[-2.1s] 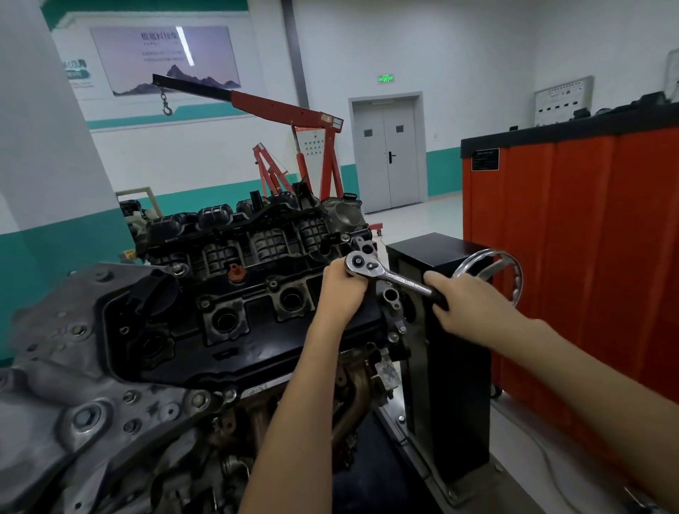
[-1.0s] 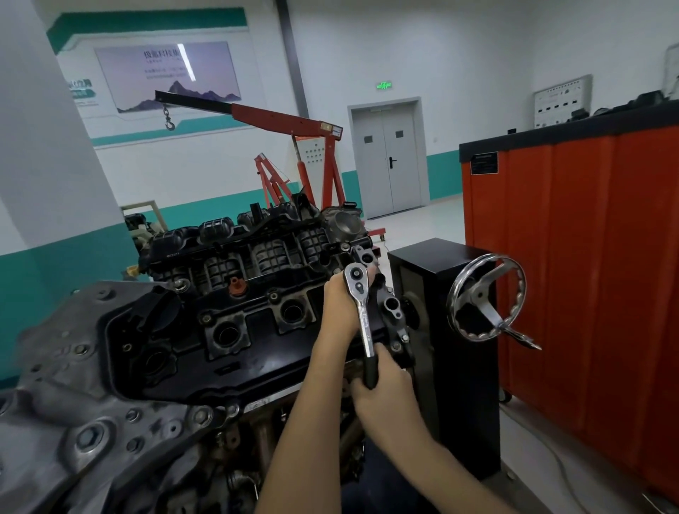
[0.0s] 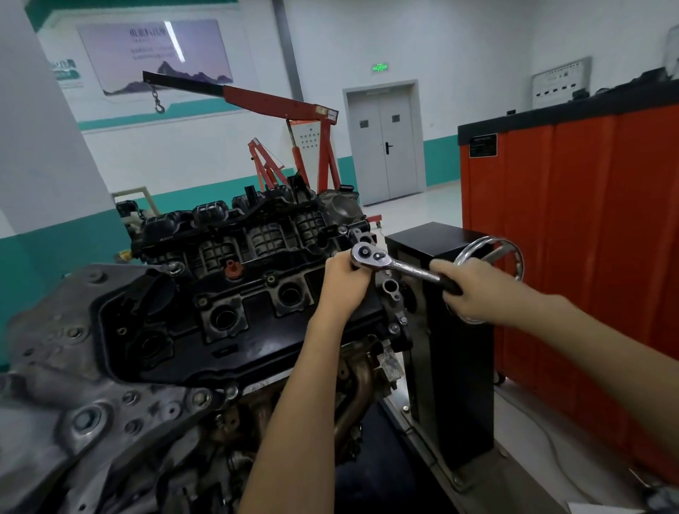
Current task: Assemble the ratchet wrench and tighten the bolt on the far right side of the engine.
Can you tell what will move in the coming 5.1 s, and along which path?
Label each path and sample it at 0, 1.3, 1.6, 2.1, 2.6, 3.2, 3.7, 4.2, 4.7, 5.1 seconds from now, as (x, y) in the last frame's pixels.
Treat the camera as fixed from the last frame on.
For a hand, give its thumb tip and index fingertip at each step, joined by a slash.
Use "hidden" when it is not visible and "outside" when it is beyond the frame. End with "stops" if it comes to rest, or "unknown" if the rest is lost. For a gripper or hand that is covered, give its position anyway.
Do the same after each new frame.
chrome ratchet wrench with black grip: (405, 269) (381, 296) (395, 271) (390, 288) (364, 303) (385, 297) (402, 276) (385, 295) (365, 303) (401, 266)
left hand: (363, 266)/(368, 277) (374, 255)/(376, 270) (363, 259)/(378, 256) (371, 255)/(376, 265) (373, 252)/(366, 271) (368, 261)/(376, 272) (361, 264)/(372, 273) (366, 263)/(369, 275) (370, 252)/(363, 268) (368, 260)/(380, 262)
right hand: (441, 292)/(436, 285) (392, 352)/(389, 348) (434, 299)/(432, 295) (413, 339)/(402, 331) (353, 363)/(352, 355) (395, 357)/(395, 348) (435, 308)/(435, 302) (398, 353)/(388, 341) (361, 362)/(360, 351) (439, 287)/(434, 282)

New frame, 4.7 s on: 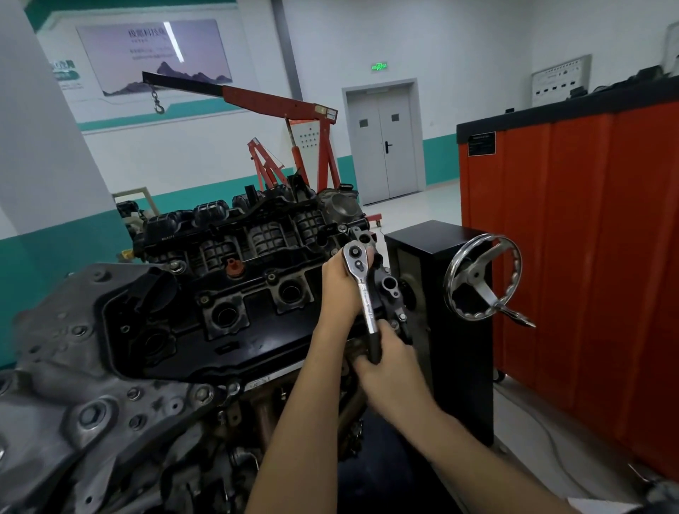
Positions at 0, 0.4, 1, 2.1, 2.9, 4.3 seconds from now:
chrome ratchet wrench with black grip: (365, 300) (400, 263) (398, 279) (375, 298) (371, 301) (381, 296)
left hand: (369, 249)/(362, 265) (367, 258)/(380, 259) (367, 260)/(381, 265) (369, 256)/(368, 270) stops
right hand: (361, 358)/(360, 346) (438, 283)/(432, 279) (427, 323)/(416, 314) (380, 357)/(379, 344) (362, 357)/(364, 349) (386, 352)/(387, 342)

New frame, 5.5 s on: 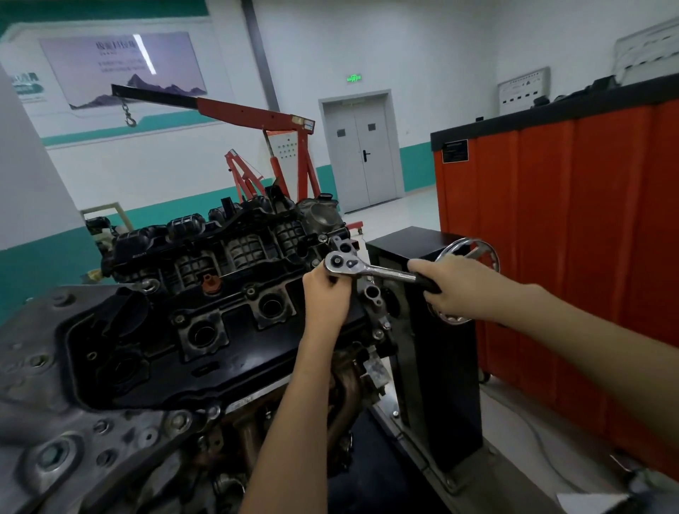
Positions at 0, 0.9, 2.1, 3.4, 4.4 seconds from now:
chrome ratchet wrench with black grip: (381, 273) (377, 287) (378, 293) (348, 312) (381, 287)
left hand: (339, 270)/(343, 281) (345, 271)/(353, 277) (351, 268)/(364, 265) (356, 258)/(354, 274) (349, 268)/(362, 269)
right hand: (419, 290)/(416, 281) (411, 325)/(408, 313) (406, 339)/(394, 326) (344, 374)/(344, 362) (416, 326)/(406, 318)

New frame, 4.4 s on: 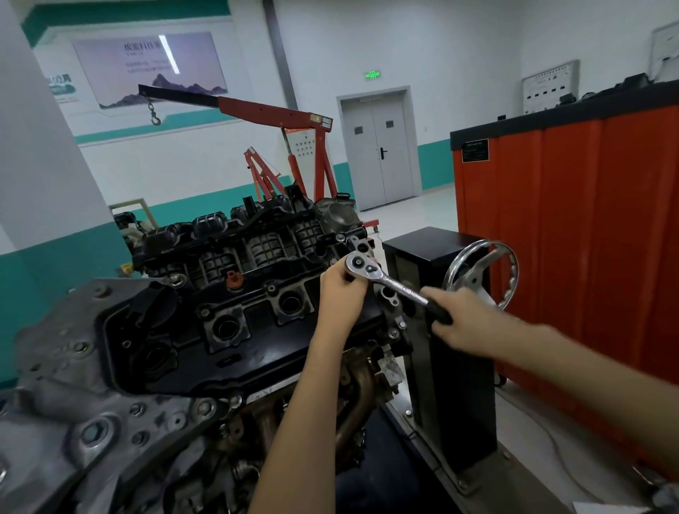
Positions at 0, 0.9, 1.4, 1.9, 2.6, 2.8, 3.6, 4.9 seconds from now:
chrome ratchet wrench with black grip: (397, 287) (398, 268) (374, 306) (375, 305) (386, 299) (363, 310) (377, 308) (367, 310)
left hand: (365, 267)/(379, 269) (361, 267)/(375, 264) (368, 260)/(371, 278) (367, 262)/(368, 278) (365, 265)/(368, 274) (361, 261)/(365, 271) (368, 269)/(375, 279) (365, 271)/(365, 281)
right hand: (431, 326)/(421, 318) (436, 281)/(428, 274) (384, 362)/(376, 346) (384, 365)/(381, 352) (408, 349)/(408, 336) (363, 369)/(360, 351) (384, 363)/(378, 349) (358, 368)/(359, 359)

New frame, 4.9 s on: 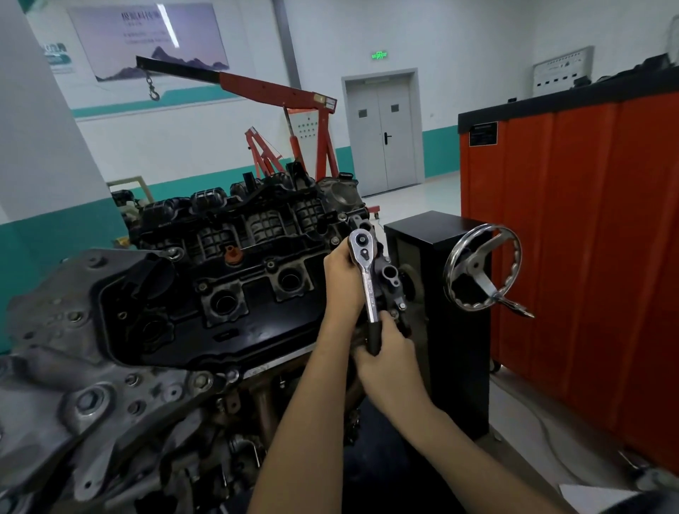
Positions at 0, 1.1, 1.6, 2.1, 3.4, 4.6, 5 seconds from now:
chrome ratchet wrench with black grip: (368, 289) (402, 248) (372, 287) (392, 276) (403, 252) (379, 286) (392, 279)
left hand: (367, 250)/(367, 260) (372, 246)/(383, 245) (378, 237)/(381, 252) (371, 241)/(380, 249) (368, 246)/(381, 241) (371, 245)/(371, 256) (367, 251)/(375, 256)
right hand: (357, 347)/(358, 338) (442, 268)/(430, 267) (372, 347)/(370, 340) (416, 329)/(410, 320) (444, 269)/(436, 260) (387, 342)/(382, 328) (413, 331)/(410, 315)

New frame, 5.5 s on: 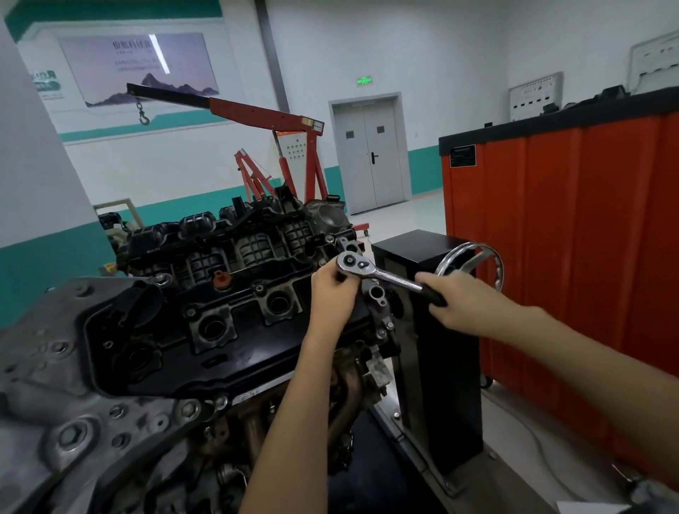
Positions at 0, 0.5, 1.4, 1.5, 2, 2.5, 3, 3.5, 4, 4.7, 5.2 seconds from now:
chrome ratchet wrench with black grip: (390, 279) (363, 309) (391, 277) (387, 275) (384, 300) (354, 311) (384, 293) (393, 284) (352, 312) (359, 312) (378, 304)
left hand: (353, 270)/(364, 273) (357, 269)/(364, 278) (354, 269)/(364, 275) (352, 269)/(361, 277) (357, 271)/(361, 279) (354, 262)/(357, 274) (352, 273)/(361, 280) (356, 268)/(362, 279) (353, 263)/(354, 272) (359, 268)/(352, 281) (357, 273)/(364, 278)
right hand: (428, 303)/(418, 293) (366, 367)/(364, 356) (429, 301)/(420, 295) (427, 294)/(421, 285) (403, 350)/(396, 338) (346, 372)/(344, 358) (415, 334)/(407, 321) (425, 318)/(412, 300) (345, 369)/(345, 347) (354, 372)/(353, 352) (396, 360)/(392, 345)

